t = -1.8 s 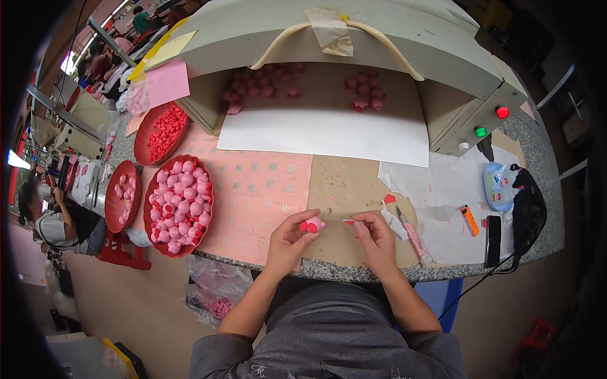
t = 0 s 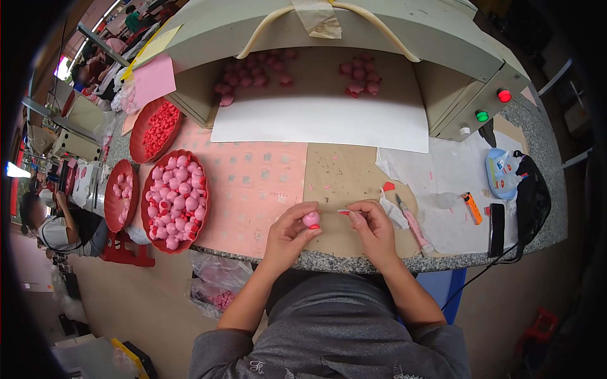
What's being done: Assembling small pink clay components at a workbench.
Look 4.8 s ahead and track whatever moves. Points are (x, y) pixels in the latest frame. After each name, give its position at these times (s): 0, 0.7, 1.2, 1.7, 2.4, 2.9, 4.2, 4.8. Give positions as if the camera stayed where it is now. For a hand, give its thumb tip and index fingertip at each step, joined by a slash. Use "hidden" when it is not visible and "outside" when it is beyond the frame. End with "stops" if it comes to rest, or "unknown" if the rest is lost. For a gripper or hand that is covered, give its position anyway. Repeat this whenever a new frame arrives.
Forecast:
pink toy figure with red trim: (311, 220) (310, 220) (302, 215) (303, 216) (306, 215) (305, 216) (310, 221) (295, 214)
left hand: (317, 231)/(314, 206) (316, 232)/(312, 209) (309, 225)/(306, 202) (310, 228)/(306, 203) (312, 227)/(308, 201) (312, 225)/(306, 198) (315, 231)/(312, 209) (299, 218)/(298, 201)

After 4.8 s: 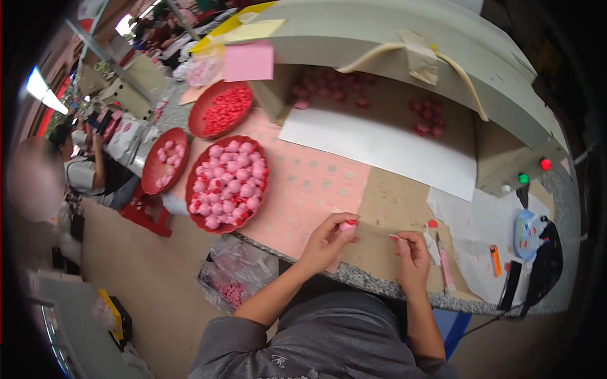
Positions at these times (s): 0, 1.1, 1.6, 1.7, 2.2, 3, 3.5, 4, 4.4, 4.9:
pink toy figure with red trim: (362, 101) (362, 101) (367, 109) (368, 111) (354, 221) (349, 223) (351, 228) (357, 236) stops
left hand: (351, 232)/(354, 216) (323, 375)/outside (362, 110)/(369, 100) (368, 115)/(372, 109) (341, 218)/(355, 202) (336, 223)/(347, 207) (344, 232)/(350, 211) (355, 247)/(358, 225) stops

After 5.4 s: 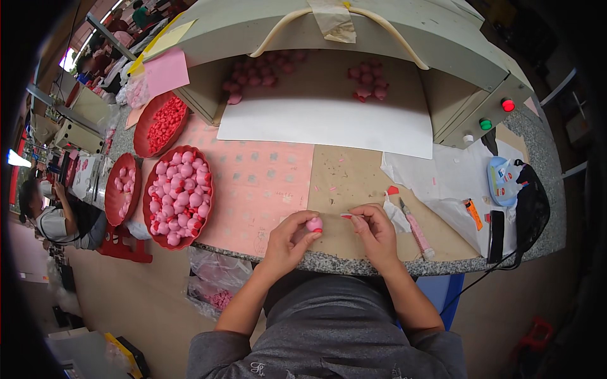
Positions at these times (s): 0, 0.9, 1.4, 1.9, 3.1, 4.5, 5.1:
small metal tweezers with red marking: (347, 216) (346, 215) (347, 216) (335, 210) stops
translucent glue bottle: (450, 206) (450, 206) (450, 206) (450, 206) (450, 206) (349, 244) (348, 244)
left hand: (316, 234)/(313, 216) (314, 231)/(309, 208) (319, 237)/(314, 210) (315, 237)/(310, 209) (325, 241)/(324, 215) (311, 236)/(299, 213) (312, 236)/(301, 213)
right hand: (355, 220)/(352, 214) (354, 220)/(351, 214) (354, 220)/(352, 213) (348, 222)/(348, 207) (462, 232)/(467, 219) (340, 252)/(354, 235) (337, 253)/(352, 236)

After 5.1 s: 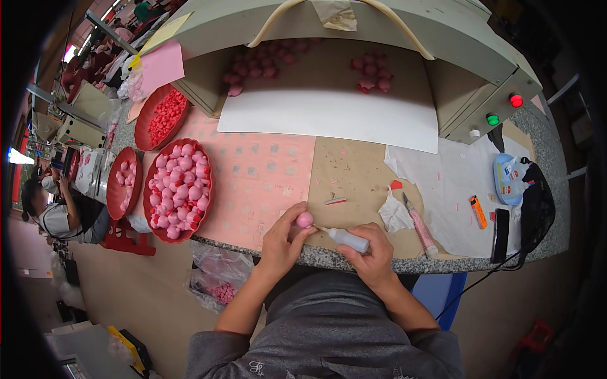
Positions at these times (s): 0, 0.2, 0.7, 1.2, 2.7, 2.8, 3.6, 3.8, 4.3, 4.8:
translucent glue bottle: (349, 240) (349, 240) (345, 247) (351, 243) (350, 247) (350, 247) (349, 249) (349, 249) (362, 244) (475, 204)
right hand: (338, 248)/(353, 231) (337, 249)/(352, 231) (331, 257)/(348, 236) (336, 254)/(354, 234) (336, 256)/(354, 237) (336, 256)/(354, 237) (336, 258)/(353, 239) (335, 259)/(353, 239) (348, 250)/(367, 233) (470, 206)/(477, 201)

